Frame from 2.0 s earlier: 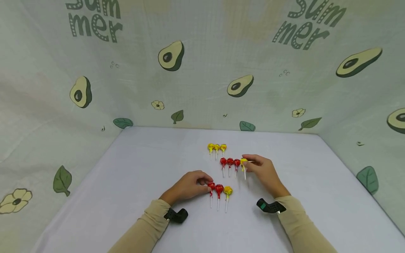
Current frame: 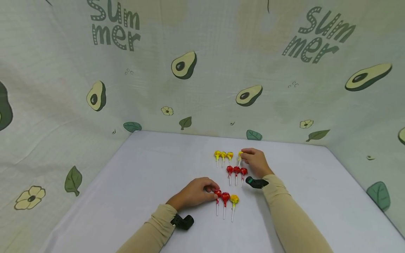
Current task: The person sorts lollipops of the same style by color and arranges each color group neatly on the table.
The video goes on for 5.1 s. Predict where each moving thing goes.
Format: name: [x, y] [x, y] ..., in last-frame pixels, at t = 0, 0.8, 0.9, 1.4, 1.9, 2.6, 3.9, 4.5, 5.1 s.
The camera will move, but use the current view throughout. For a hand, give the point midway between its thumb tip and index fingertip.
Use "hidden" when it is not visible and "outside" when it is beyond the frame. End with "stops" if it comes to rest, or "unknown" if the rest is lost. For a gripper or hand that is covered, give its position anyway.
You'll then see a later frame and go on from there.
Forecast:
red lollipop: [218, 197] [218, 197] [218, 197] [218, 197] [218, 197] [218, 197] [216, 194] [215, 187] [213, 184]
left hand: [220, 196] [219, 196] [220, 196] [220, 196] [219, 196] [219, 196] [217, 194] [216, 186] [215, 183]
right hand: [243, 153] [239, 153] [239, 153] [239, 154] [238, 154] [240, 155] [249, 167] [240, 190] [238, 197]

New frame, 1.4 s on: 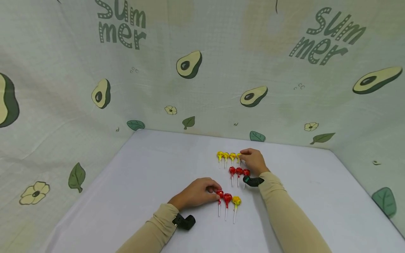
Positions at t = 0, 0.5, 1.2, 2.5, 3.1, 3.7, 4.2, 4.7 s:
red lollipop: [220, 197] [220, 197] [220, 197] [219, 195] [218, 188] [215, 185] [214, 183] [214, 182]
left hand: [222, 197] [222, 197] [222, 197] [220, 195] [219, 187] [217, 183] [217, 181] [216, 179]
right hand: [242, 155] [241, 155] [243, 156] [253, 168] [243, 192] [241, 199] stops

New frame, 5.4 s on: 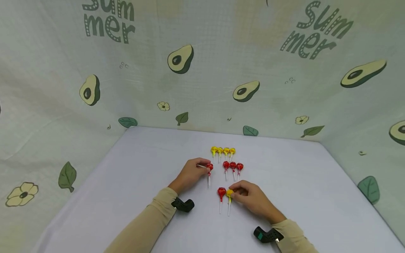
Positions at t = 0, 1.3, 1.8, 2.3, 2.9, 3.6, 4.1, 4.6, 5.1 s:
red lollipop: [209, 170] [219, 166] stops
left hand: [212, 168] [222, 164] [223, 164] [222, 165] [221, 163] [222, 165] [220, 164] [221, 174] [220, 184]

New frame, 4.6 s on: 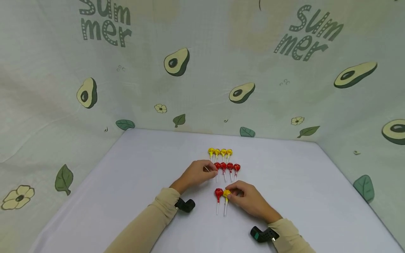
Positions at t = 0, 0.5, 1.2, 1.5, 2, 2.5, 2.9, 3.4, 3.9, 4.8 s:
yellow lollipop: [227, 197] [227, 197] [227, 197] [227, 197] [227, 196] [227, 196] [230, 192] [233, 188] [237, 184] [241, 179]
left hand: [218, 175] [217, 184] [218, 191] [218, 192] stops
right hand: [228, 197] [228, 196] [228, 195] [228, 196] [228, 195] [229, 196] [232, 193] [235, 187] [239, 183] [243, 178]

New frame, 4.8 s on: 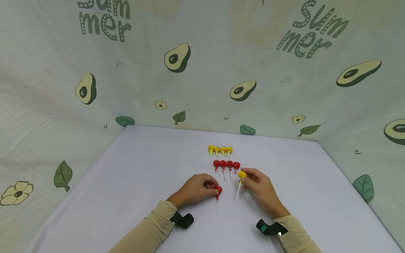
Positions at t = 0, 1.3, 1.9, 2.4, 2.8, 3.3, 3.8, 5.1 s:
yellow lollipop: [241, 178] [243, 160] [242, 153] [241, 150] [240, 150] [237, 150] [236, 151] [235, 153]
right hand: [243, 176] [245, 156] [245, 150] [244, 147] [243, 148] [240, 149] stops

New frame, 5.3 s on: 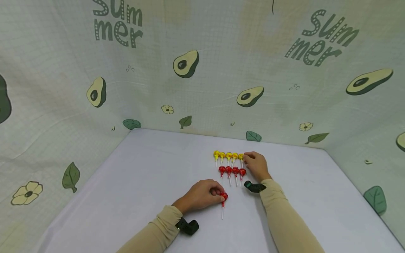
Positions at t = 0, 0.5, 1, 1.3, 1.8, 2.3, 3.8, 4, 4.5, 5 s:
red lollipop: [223, 200] [223, 200] [224, 199] [223, 199] [223, 195] [220, 187] [213, 175] [214, 172] [216, 170] [217, 170]
left hand: [225, 199] [226, 199] [226, 199] [225, 198] [225, 194] [222, 185] [216, 173] [217, 170] stops
right hand: [247, 156] [251, 157] [255, 160] [255, 165] [257, 170] [257, 175] [262, 180] stops

